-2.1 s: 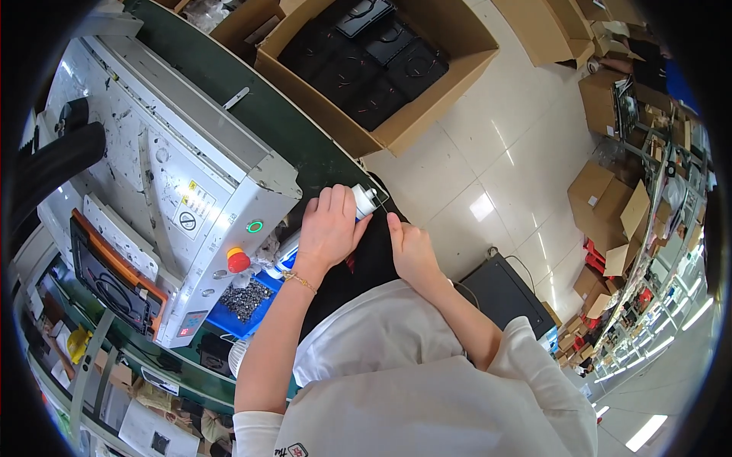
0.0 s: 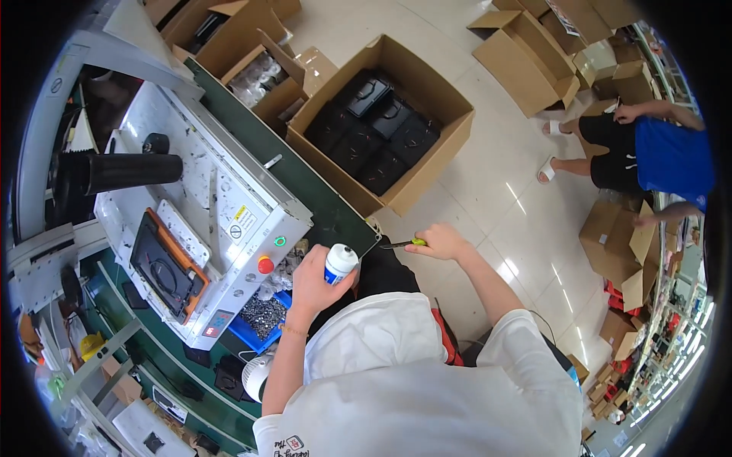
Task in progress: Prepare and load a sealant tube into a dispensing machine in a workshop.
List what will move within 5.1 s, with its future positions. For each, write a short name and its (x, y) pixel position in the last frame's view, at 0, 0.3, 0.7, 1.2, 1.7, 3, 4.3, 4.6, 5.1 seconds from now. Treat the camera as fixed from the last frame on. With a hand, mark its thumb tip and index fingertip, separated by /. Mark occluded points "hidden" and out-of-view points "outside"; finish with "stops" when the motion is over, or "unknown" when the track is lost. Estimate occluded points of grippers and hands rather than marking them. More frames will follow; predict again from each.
white and blue sealant tube: (334, 272) (317, 281) (309, 294) (304, 294) (287, 294) (44, 323) (40, 300) stops
yellow-green utility knife: (409, 242) (396, 224) (352, 194) (381, 182) (299, 186) hidden hidden hidden hidden
left hand: (354, 270)/(334, 259) (338, 274)/(317, 270) (327, 283)/(305, 280) (323, 283)/(301, 280) (306, 288)/(283, 280) (80, 319)/(92, 268) (65, 285)/(56, 281) (62, 281)/(56, 279) (59, 287)/(50, 282)
right hand: (407, 244)/(426, 244) (392, 231)/(414, 223) (352, 204)/(373, 192) (384, 194)/(390, 183) (319, 183)/(311, 176) (51, 329)/(32, 312) unknown

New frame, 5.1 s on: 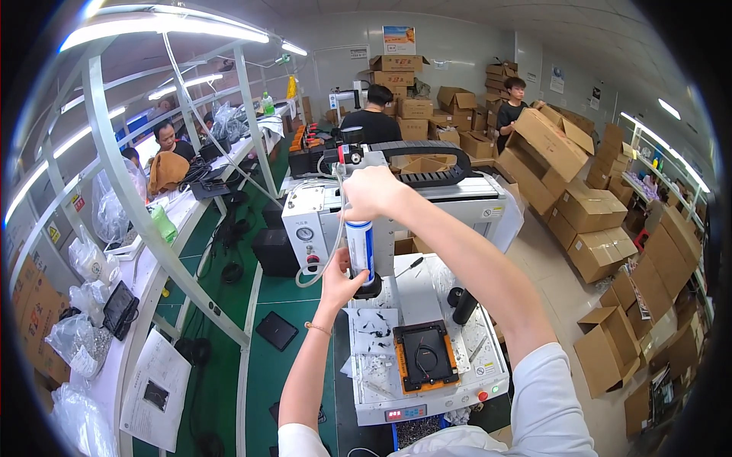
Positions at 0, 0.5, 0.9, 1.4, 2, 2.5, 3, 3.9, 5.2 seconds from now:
left hand: (371, 270)/(351, 253) (368, 270)/(348, 258) (368, 268)/(343, 258) (375, 266)/(347, 255) (374, 266)/(350, 254) (377, 260)/(346, 251) (376, 265)/(349, 253) (373, 253)/(347, 253) (376, 252)/(353, 248)
right hand: (335, 223)/(356, 204) (334, 225)/(353, 206) (333, 229)/(353, 210) (347, 228)/(360, 201) (334, 225)/(351, 205) (333, 222)/(353, 204) (335, 224)/(357, 205) (327, 223)/(354, 212) (334, 220)/(350, 219)

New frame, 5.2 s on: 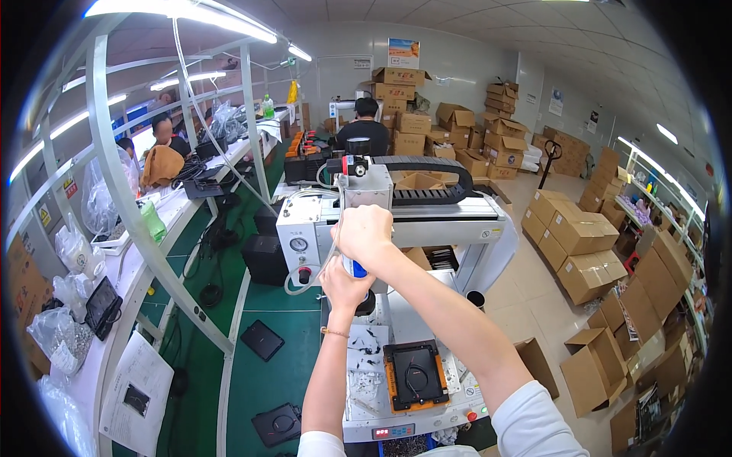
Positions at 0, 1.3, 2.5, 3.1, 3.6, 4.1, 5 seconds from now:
white and blue sealant tube: (357, 264) (351, 260) (349, 258) (346, 263) (338, 252) (355, 256) hidden
black cylindrical sleeve: (472, 306) (472, 306) (472, 306) (472, 306) (472, 310) (486, 251) (317, 290)
clear air hose: (328, 258) (328, 258) (328, 258) (328, 258) (328, 258) (328, 258) (254, 217)
left hand: (374, 266)/(350, 261) (362, 256)/(341, 264) (363, 250)/(341, 257) (364, 259)/(342, 247) (357, 250)/(339, 248) (361, 255)/(323, 236) (259, 209)/(271, 200)
right hand: (334, 230)/(349, 231) (330, 245)/(351, 226) (325, 241)/(347, 224) (326, 238)/(350, 227) (461, 312)/(470, 290) (485, 222)/(498, 215) (348, 230)/(359, 189)

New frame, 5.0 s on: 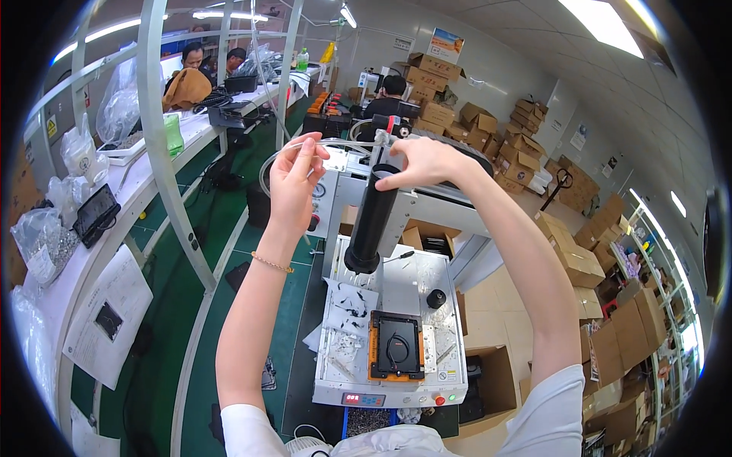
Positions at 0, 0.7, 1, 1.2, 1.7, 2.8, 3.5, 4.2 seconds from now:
clear air hose: (303, 143) (309, 149) (316, 148) (316, 154) (312, 160) (313, 162) (318, 166) (315, 171)
left hand: (308, 138)/(319, 134) (311, 148)/(324, 143) (311, 147)/(324, 143) (311, 152)/(323, 147) (314, 158)/(328, 153) (313, 160)/(327, 156) (318, 164)/(331, 160) (316, 169)/(329, 166)
right hand: (384, 184)/(398, 151) (368, 178)/(413, 178) (371, 177)/(408, 175) (367, 177)/(407, 176) (364, 179)/(413, 178) (373, 176)/(403, 172) (372, 183)/(403, 173) (366, 183)/(405, 182)

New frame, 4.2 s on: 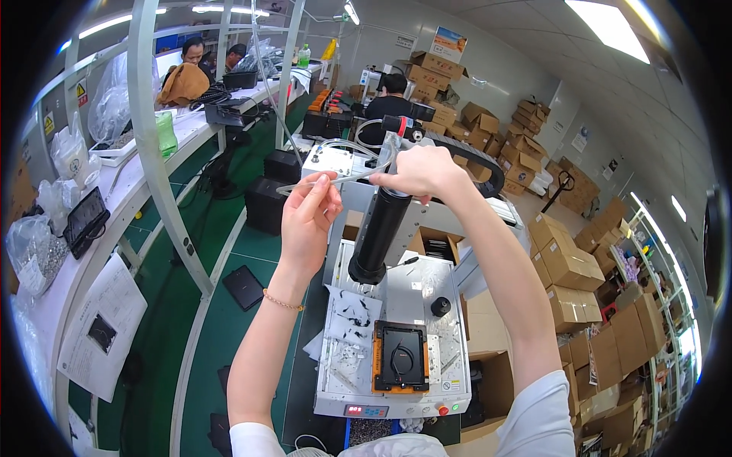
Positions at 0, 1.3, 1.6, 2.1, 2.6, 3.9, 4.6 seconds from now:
clear air hose: (320, 183) (354, 209) (373, 221) stops
left hand: (319, 177)/(334, 173) (397, 252)/(361, 219) (400, 239)/(362, 229) (393, 246)/(365, 234) (389, 236)/(362, 232) (394, 228)/(374, 218) (398, 230)/(363, 230)
right hand: (373, 191)/(414, 190) (370, 207)/(379, 171) (371, 196)/(390, 184) (367, 197)/(388, 193) (368, 205)/(384, 188) (366, 198)/(382, 185) (368, 212)/(385, 181)

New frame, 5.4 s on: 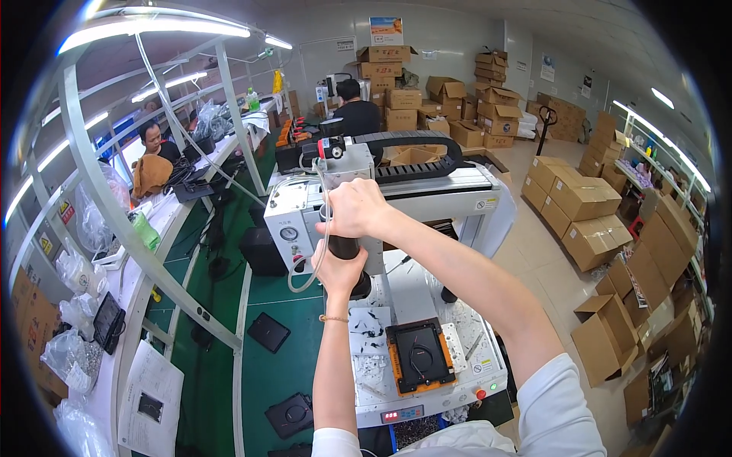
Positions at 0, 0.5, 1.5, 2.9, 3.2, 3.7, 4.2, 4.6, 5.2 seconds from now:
black round cap: (450, 295) (450, 295) (347, 192) (324, 198) (320, 194) (322, 195) (322, 193) (319, 199) (321, 201)
clear air hose: (321, 252) (321, 252) (276, 226) (243, 226) (241, 226) (242, 231) (246, 236) stops
left hand: (362, 244)/(342, 243) (362, 248)/(325, 242) (276, 249)/(277, 219) (230, 232)/(257, 203) (232, 231)/(260, 201) (237, 233)/(266, 203) (241, 236)/(272, 207) stops
right hand: (321, 231)/(339, 209) (400, 247)/(419, 239) (348, 208)/(359, 183) (318, 214)/(366, 182) (309, 209)/(367, 183) (311, 206)/(361, 186) (316, 207)/(360, 187) (317, 209)/(368, 190) (314, 210)/(360, 181)

